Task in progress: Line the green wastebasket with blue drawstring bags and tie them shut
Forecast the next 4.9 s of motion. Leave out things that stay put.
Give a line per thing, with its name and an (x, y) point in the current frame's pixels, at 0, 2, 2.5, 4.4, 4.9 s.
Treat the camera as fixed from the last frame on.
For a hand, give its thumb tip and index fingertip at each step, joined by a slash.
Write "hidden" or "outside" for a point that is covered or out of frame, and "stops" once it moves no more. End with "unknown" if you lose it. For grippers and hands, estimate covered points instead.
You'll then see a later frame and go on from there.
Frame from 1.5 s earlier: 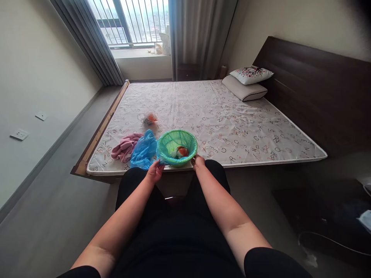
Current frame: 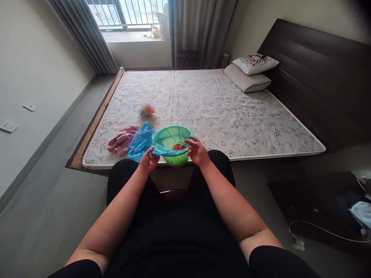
green plastic wastebasket: (173, 146) (179, 160) (187, 151) (168, 142) (167, 128)
blue bag with red drawstring: (172, 144) (178, 150) (185, 147) (173, 140) (172, 129)
left hand: (153, 148)/(153, 148) (163, 150)/(161, 144) (166, 155)/(164, 149) unknown
right hand: (190, 143)/(189, 138) (162, 153)/(161, 151) (204, 144)/(209, 137) (185, 142)/(188, 143) (186, 131)/(188, 130)

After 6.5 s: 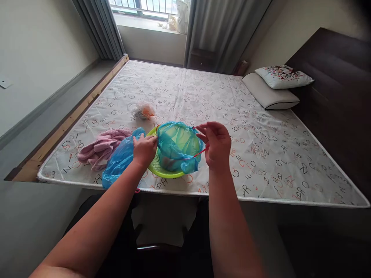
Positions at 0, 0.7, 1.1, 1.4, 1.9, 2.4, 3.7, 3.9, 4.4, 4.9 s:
blue bag with red drawstring: (179, 147) (177, 147) (177, 147) (178, 146) (179, 146) (176, 147) (176, 144) (172, 149) (169, 147) (168, 145)
left hand: (157, 141)/(158, 137) (161, 140)/(161, 135) (165, 143)/(163, 136) (168, 147)/(168, 140) (173, 150)/(172, 147) (147, 130)/(145, 124) (136, 117)/(141, 116) (163, 125)/(168, 132) (172, 136)/(171, 142) (135, 115)/(129, 120)
right hand: (207, 127)/(208, 124) (215, 136)/(217, 137) (212, 132)/(208, 135) (184, 137)/(185, 138) (176, 143)/(180, 139) (182, 143)/(184, 140) (205, 133)/(209, 127) (182, 138)/(188, 134) (167, 147)/(170, 148) (166, 153)/(163, 152)

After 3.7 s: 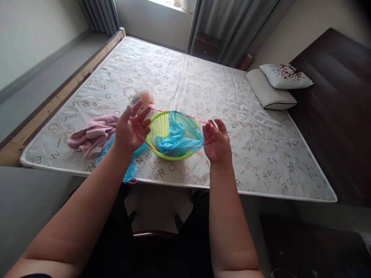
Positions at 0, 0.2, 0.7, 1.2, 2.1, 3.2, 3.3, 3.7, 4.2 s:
blue bag with red drawstring: (179, 136) (175, 142) (172, 139) (171, 137) (174, 145) (179, 143) (178, 142) (172, 136) (172, 139)
left hand: (137, 103)/(142, 103) (168, 115)/(171, 123) (176, 128)/(175, 134) (138, 100)/(132, 105) (132, 104)/(123, 119) unknown
right hand: (210, 127)/(214, 121) (188, 130)/(194, 127) (171, 138)/(174, 140) (167, 145)/(164, 143) (183, 139)/(184, 145) (235, 125)/(233, 129) (236, 124)/(232, 127) (228, 125)/(226, 128) (221, 123)/(219, 127)

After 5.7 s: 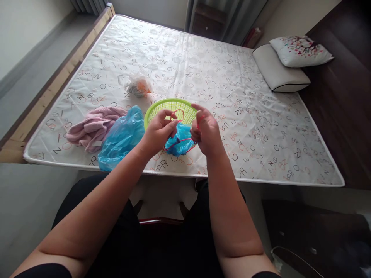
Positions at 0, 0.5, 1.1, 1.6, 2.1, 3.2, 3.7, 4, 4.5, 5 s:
left hand: (182, 122)/(174, 120) (188, 134)/(184, 125) (193, 146)/(191, 146) (189, 137)/(184, 144) (185, 125)/(177, 126) (183, 132)/(177, 134) (185, 134)/(180, 134) (184, 128)/(179, 129) (181, 127)/(179, 128) (185, 125)/(179, 126)
right hand: (198, 106)/(190, 111) (202, 105)/(205, 117) (222, 101)/(209, 95) (196, 116)/(190, 103) (182, 129)/(183, 135) (180, 133)/(185, 135) (180, 136)/(185, 136) (179, 131)/(184, 134) (181, 126)/(187, 132) (184, 126)/(184, 117)

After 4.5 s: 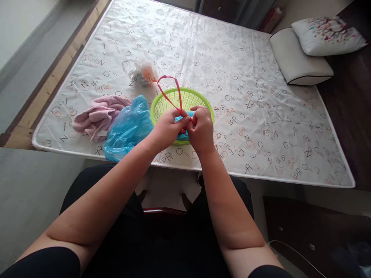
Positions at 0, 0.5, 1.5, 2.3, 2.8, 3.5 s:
left hand: (190, 118)/(187, 119) (194, 116)/(188, 118) (194, 112)/(186, 116) (189, 115)/(184, 117) (175, 103)/(170, 109) (158, 101)/(154, 102)
right hand: (189, 117)/(196, 124) (192, 118)/(193, 108) (190, 112)/(191, 110) (195, 112)/(195, 114) (198, 120)/(206, 128) (209, 107)/(209, 116)

